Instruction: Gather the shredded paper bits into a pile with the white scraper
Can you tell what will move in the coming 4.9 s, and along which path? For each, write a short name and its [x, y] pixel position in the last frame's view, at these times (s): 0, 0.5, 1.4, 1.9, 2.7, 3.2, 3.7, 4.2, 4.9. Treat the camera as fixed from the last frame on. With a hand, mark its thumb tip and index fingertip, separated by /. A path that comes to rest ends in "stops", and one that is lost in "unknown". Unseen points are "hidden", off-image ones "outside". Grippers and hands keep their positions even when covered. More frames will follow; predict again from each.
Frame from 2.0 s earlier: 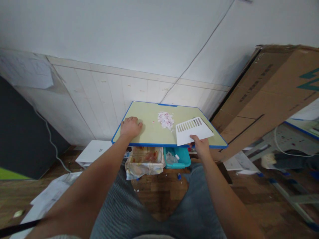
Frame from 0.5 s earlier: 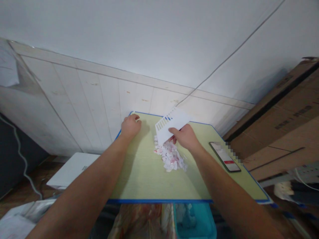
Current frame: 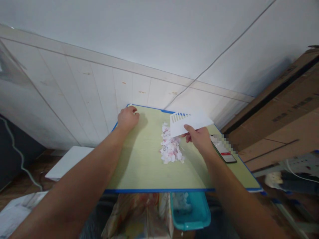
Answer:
white slotted plastic scraper: [189, 123] [212, 146] [197, 143] [191, 138] [209, 152] [206, 149] [206, 156] [206, 157] [209, 155]
left hand: [136, 114]/[136, 111] [142, 117]/[142, 115] [145, 118]/[145, 115] [147, 119]/[147, 116] [145, 121]/[146, 118] stops
right hand: [184, 126]/[184, 132] [202, 151]/[200, 162] [188, 148]/[190, 159] [183, 142]/[184, 150] [198, 159]/[199, 170] [196, 159]/[198, 171] [199, 164]/[205, 172] [201, 166]/[206, 169] [203, 163]/[206, 165]

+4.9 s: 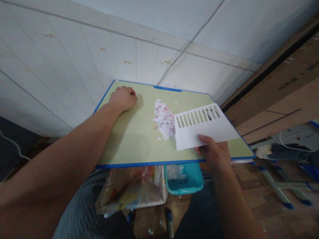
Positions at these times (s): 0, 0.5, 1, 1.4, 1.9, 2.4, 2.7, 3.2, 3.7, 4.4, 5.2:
white slotted plastic scraper: [203, 127] [191, 127] [188, 128] [177, 132] [195, 121] [180, 122] [183, 122] [185, 123] [180, 124] [189, 122] [176, 124]
right hand: [196, 136]/[199, 138] [181, 136]/[185, 149] [177, 137]/[182, 150] [169, 141]/[175, 154] [183, 127]/[185, 132] [169, 135]/[175, 150] [172, 131]/[175, 144] [174, 132]/[176, 142] [169, 134]/[175, 151] [178, 131]/[180, 141] [166, 137]/[172, 154]

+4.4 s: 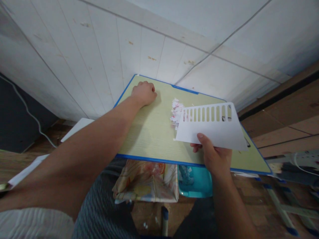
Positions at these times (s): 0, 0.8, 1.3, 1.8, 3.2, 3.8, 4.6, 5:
white slotted plastic scraper: [211, 125] [198, 125] [206, 126] [212, 125] [218, 129] [221, 139] [217, 140] [222, 126]
right hand: [197, 133]/[197, 143] [186, 137]/[188, 154] [196, 135]/[196, 144] [198, 133]/[199, 140] [205, 136]/[207, 141] [214, 145]/[221, 148] [214, 146]/[218, 148] [210, 130]/[211, 134]

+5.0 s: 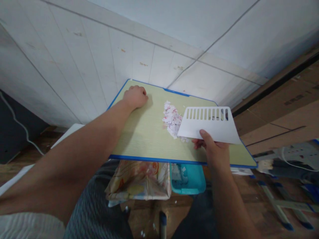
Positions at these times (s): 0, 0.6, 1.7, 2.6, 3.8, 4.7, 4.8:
white slotted plastic scraper: [209, 124] [193, 113] [194, 117] [192, 118] [183, 122] [178, 127] [179, 126]
right hand: [198, 129]/[200, 132] [182, 121]/[183, 128] [184, 124]/[186, 131] [184, 125]/[186, 132] [177, 130]/[181, 138] [174, 136]/[178, 142] [175, 135]/[179, 140]

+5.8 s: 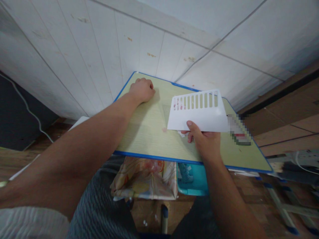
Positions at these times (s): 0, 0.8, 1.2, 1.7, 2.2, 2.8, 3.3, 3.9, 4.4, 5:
white slotted plastic scraper: [198, 112] [189, 117] [184, 119] [182, 125] [221, 114] [226, 127] [227, 130] [233, 132] [225, 124] [188, 101]
left hand: [153, 92]/[154, 90] [154, 92]/[154, 90] [153, 94]/[155, 90] [153, 93]/[154, 89] [152, 92]/[152, 91] [149, 91]/[150, 92] [149, 89]/[150, 89] [146, 87]/[146, 87] [148, 87]/[149, 89] [146, 85]/[148, 83]
right hand: [185, 120]/[188, 129] [179, 128]/[187, 142] [175, 132]/[187, 145] [178, 137]/[183, 140] [211, 120]/[212, 123] [214, 128]/[214, 141] [213, 133]/[210, 142] [220, 134]/[217, 144] [215, 127]/[216, 135] [182, 107]/[180, 114]

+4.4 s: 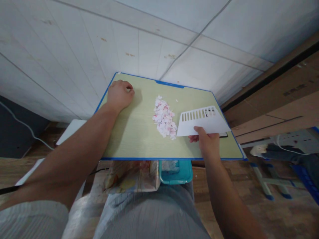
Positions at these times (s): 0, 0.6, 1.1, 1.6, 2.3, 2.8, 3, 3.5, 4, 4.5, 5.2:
white slotted plastic scraper: [202, 123] [167, 105] [191, 111] [189, 126] [191, 133] [184, 130] [184, 130] [188, 138] [184, 143] [186, 143] [189, 131]
pile of shredded paper bits: [165, 118] [153, 120] [159, 114] stops
left hand: [131, 90]/[133, 90] [129, 87]/[132, 85] [131, 89]/[132, 85] [134, 89]/[135, 84] [129, 88]/[131, 87] stops
right hand: [193, 126]/[194, 133] [162, 111]/[161, 116] [177, 117]/[178, 125] [177, 132]/[180, 140] [179, 138]/[181, 150] [170, 139]/[171, 142] [171, 140]/[171, 142] [174, 146]/[175, 157] [171, 151]/[171, 165] [172, 150]/[174, 166] [174, 137]/[173, 153]

